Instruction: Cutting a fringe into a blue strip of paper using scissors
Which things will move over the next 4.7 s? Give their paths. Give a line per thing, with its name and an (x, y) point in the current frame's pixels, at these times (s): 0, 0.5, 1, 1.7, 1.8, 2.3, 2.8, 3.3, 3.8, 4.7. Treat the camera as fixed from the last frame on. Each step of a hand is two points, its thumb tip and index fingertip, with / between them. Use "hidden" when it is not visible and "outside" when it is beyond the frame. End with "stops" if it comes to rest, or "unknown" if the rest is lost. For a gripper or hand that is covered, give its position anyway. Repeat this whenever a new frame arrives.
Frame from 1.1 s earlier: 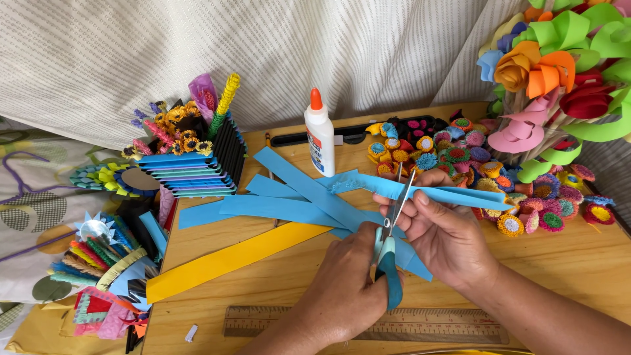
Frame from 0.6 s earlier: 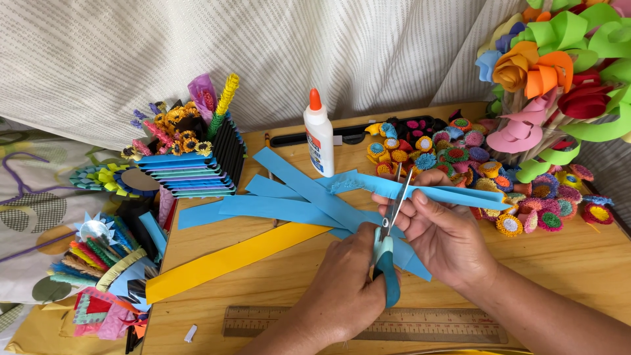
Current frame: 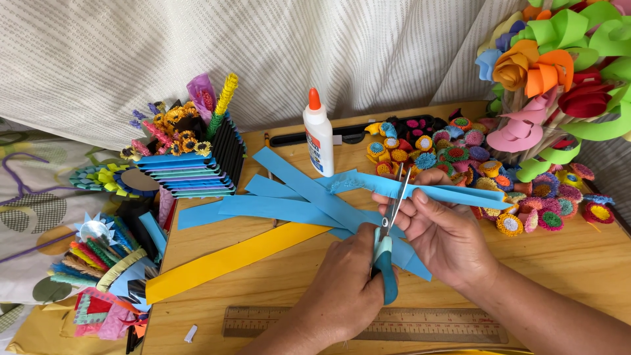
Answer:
left hand: (394, 269)/(384, 258) (381, 279)/(384, 256) (386, 278)/(383, 254) (388, 275)/(385, 253) (391, 271)/(384, 255) (392, 269)/(384, 258) (378, 279)/(381, 252) (384, 278)/(384, 254) stops

